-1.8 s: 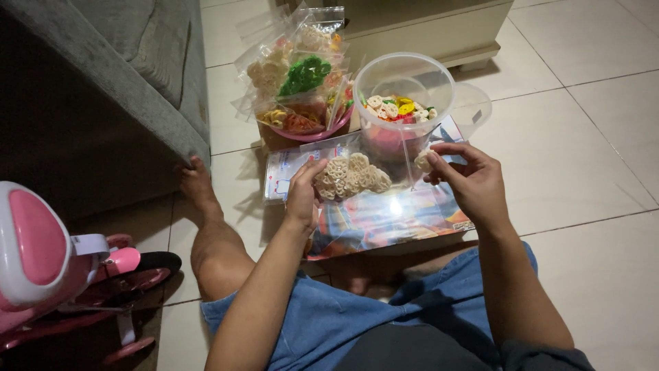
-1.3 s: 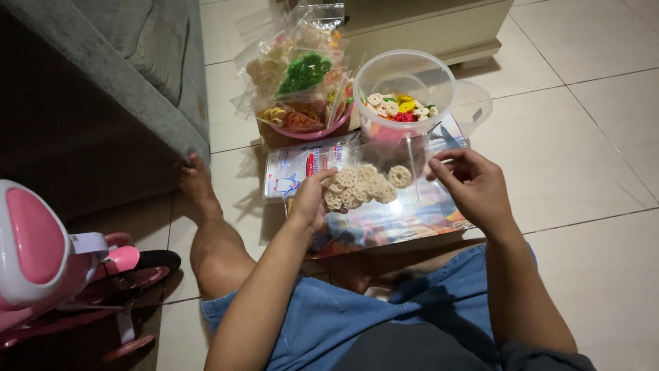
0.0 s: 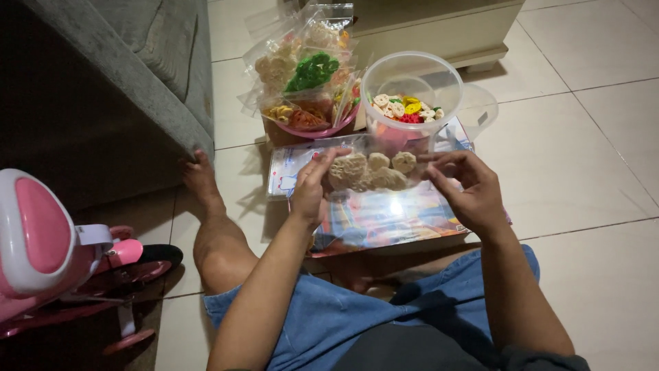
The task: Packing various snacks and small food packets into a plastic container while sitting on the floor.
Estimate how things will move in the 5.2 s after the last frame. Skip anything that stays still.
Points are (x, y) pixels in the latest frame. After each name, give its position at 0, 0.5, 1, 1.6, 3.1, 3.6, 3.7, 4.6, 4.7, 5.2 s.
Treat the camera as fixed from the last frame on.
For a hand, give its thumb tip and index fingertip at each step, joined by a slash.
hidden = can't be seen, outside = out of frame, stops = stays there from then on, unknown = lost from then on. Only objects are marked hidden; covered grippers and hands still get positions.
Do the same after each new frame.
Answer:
clear zip bag of white crackers: (376, 165) (367, 151) (363, 140) (339, 131) (375, 162) (378, 169) (381, 173) (337, 132) (340, 133) (346, 139)
white wheel cracker: (404, 162) (389, 140) (402, 147) (377, 129) (404, 169) (414, 186) (415, 189) hidden hidden hidden
white wheel cracker: hidden hidden hidden hidden (449, 140) (436, 157) (424, 167) (351, 123) (351, 124) (362, 132)
left hand: (330, 151)/(345, 146) (310, 143)/(325, 136) (307, 142)/(320, 144) (296, 136)/(319, 135) (328, 147)/(330, 159) (344, 156)/(344, 169) (344, 157)/(345, 170) (293, 131)/(301, 141) (296, 131)/(304, 142) (304, 136)/(307, 148)
right hand: (422, 174)/(431, 163) (417, 153)/(421, 154) (419, 140)/(421, 140) (439, 61)/(434, 67) (447, 156)/(451, 145) (434, 161)/(441, 147) (429, 166)/(433, 152) (416, 98)/(421, 95) (418, 111)/(422, 104) (421, 130)/(428, 116)

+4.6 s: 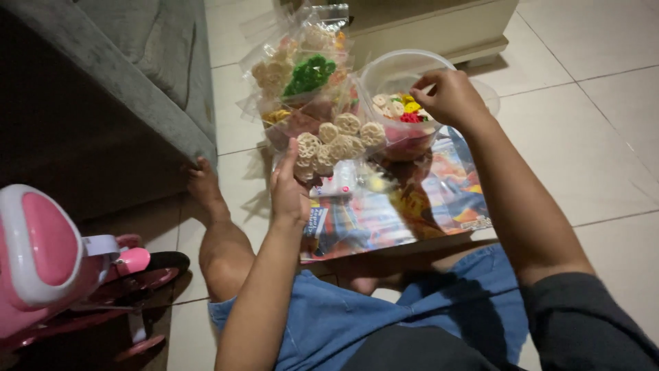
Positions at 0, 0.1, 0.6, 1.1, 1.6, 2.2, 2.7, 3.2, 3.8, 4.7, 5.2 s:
clear zip bag of white crackers: (335, 134) (338, 135) (344, 141) (346, 140) (363, 159) (371, 163) (383, 174) (384, 177) (399, 190) (397, 197) (387, 189)
white wheel cracker: (348, 125) (348, 126) (360, 133) (360, 133) (374, 150) (378, 154) hidden hidden hidden hidden hidden
white wheel cracker: hidden hidden hidden (414, 94) (438, 161) (449, 164) (425, 170) (423, 173) (414, 165) hidden hidden
left hand: (290, 135)/(299, 145) (292, 136)/(301, 146) (301, 139)/(305, 151) (302, 143)/(307, 155) (316, 146)/(319, 157) (319, 149)/(323, 157) (343, 161)/(344, 178) (343, 162)/(345, 177) (354, 181)/(359, 184) (356, 178)/(368, 195) (351, 172)/(370, 186)
right hand: (415, 96)/(419, 93) (418, 108)/(421, 100) (422, 127)/(428, 113) (417, 98)/(419, 92) (444, 168)/(448, 156) (456, 171)/(457, 170) (441, 179)/(447, 165) (438, 191)/(436, 186) (445, 193)/(434, 183) (445, 181)/(417, 179) (444, 179)/(408, 177)

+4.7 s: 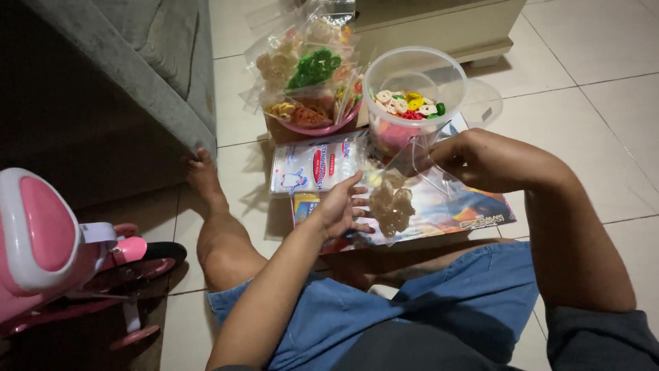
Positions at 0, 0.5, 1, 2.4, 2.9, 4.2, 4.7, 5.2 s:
clear zip bag of white crackers: (399, 194) (390, 185) (319, 145) (363, 164) (345, 157) (363, 167) (377, 181) (374, 178)
white wheel cracker: hidden hidden hidden (405, 163) (370, 160) (382, 179) (389, 197) (389, 197)
white wheel cracker: hidden hidden hidden hidden hidden (443, 148) (418, 172) (388, 174)
left hand: (358, 173)/(370, 191) (353, 168)/(372, 182) (279, 138)/(297, 137) (316, 147)/(313, 164) (303, 141)/(304, 146) (323, 148)/(321, 156) (338, 163)/(337, 167) (337, 159)/(334, 165)
right hand: (449, 178)/(421, 175) (447, 175)/(411, 172) (387, 115)/(382, 105) (432, 146)/(427, 136) (444, 107)/(432, 122) (448, 148)/(454, 134) (423, 166)/(429, 161) (419, 179)/(420, 170)

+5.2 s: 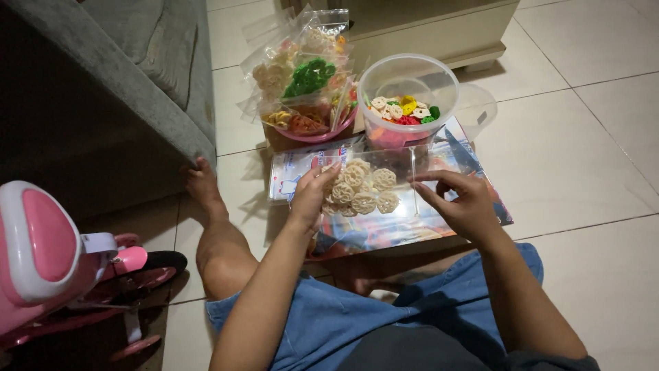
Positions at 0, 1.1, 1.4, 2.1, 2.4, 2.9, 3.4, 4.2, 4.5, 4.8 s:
clear zip bag of white crackers: (371, 183) (331, 160) (335, 160) (366, 175) (366, 177) (375, 191) (380, 199) (364, 174) (321, 151) (326, 153)
white wheel cracker: (384, 179) (335, 147) (338, 150) (366, 169) (367, 171) hidden hidden hidden hidden hidden
white wheel cracker: hidden hidden (380, 83) (442, 161) (445, 161) (427, 174) (408, 183) hidden hidden hidden
left hand: (333, 165)/(331, 171) (291, 153)/(293, 158) (294, 152)/(296, 162) (322, 158)/(320, 168) (323, 159)/(322, 166) (339, 173)/(338, 178) (343, 180)/(338, 187) (320, 155)/(327, 165) (277, 148)/(286, 149) (283, 153)/(288, 150)
right hand: (414, 184)/(415, 175) (384, 115)/(382, 119) (386, 93)/(387, 95) (444, 174)/(451, 153) (444, 178)/(458, 150) (426, 190)/(439, 167) (404, 195)/(423, 182) (425, 174)/(426, 160) (408, 102)/(414, 90) (386, 124)/(380, 113)

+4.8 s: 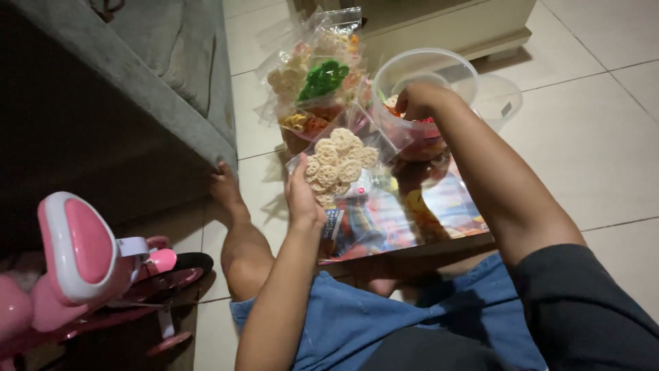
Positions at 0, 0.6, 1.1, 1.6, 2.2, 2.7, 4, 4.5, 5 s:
clear zip bag of white crackers: (344, 156) (352, 158) (366, 168) (388, 185) (389, 188) (389, 190) (363, 173) (367, 172) (377, 182)
white wheel cracker: hidden hidden (449, 136) (450, 184) (425, 194) (409, 201) (380, 174) (384, 175) hidden
white wheel cracker: hidden hidden hidden hidden hidden hidden hidden (411, 69) (457, 166)
left hand: (300, 157)/(306, 153) (307, 155)/(315, 156) (317, 155)/(324, 159) (341, 164)/(345, 171) (344, 166)/(347, 173) (346, 166)/(347, 172) (317, 157)/(321, 166) (318, 164)/(329, 164) (331, 163)/(337, 169)
right hand: (405, 123)/(398, 111) (414, 113)/(418, 109) (446, 135)/(453, 127) (452, 192)/(462, 174) (435, 191)/(442, 182) (428, 197)/(429, 193) (411, 116)/(413, 115) (407, 77)/(417, 62) (457, 179)/(466, 161)

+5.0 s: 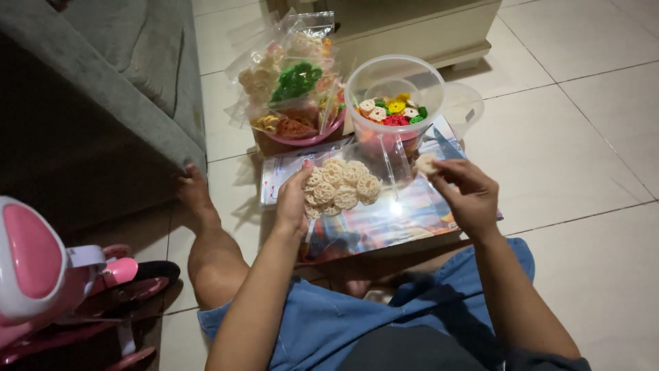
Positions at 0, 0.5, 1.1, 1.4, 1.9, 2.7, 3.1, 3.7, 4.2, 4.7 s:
clear zip bag of white crackers: (352, 181) (364, 196) (366, 198) (362, 192) (331, 169) (336, 168) (347, 173) (353, 179) (361, 185) (359, 183)
white wheel cracker: (427, 164) (403, 181) (386, 181) (377, 172) (332, 140) (340, 141) (354, 151) (363, 158) (368, 166) (367, 163)
white wheel cracker: hidden hidden hidden hidden hidden (385, 76) (413, 149) (398, 168) (387, 178) (382, 171)
left hand: (306, 163)/(312, 169) (321, 174)/(323, 180) (323, 178)/(325, 185) (323, 172)/(326, 179) (283, 156)/(294, 162) (289, 162)/(297, 161) (298, 161)/(304, 167) (306, 163)/(311, 170) (316, 167)/(319, 174) (313, 166)/(321, 172)
right hand: (427, 176)/(435, 159) (411, 193)/(421, 177) (407, 196)/(406, 190) (413, 185)/(410, 179) (374, 108)/(375, 104) (386, 81)/(390, 66) (418, 152)/(422, 135) (401, 175)/(407, 156) (396, 181)/(400, 172) (402, 167)/(399, 161)

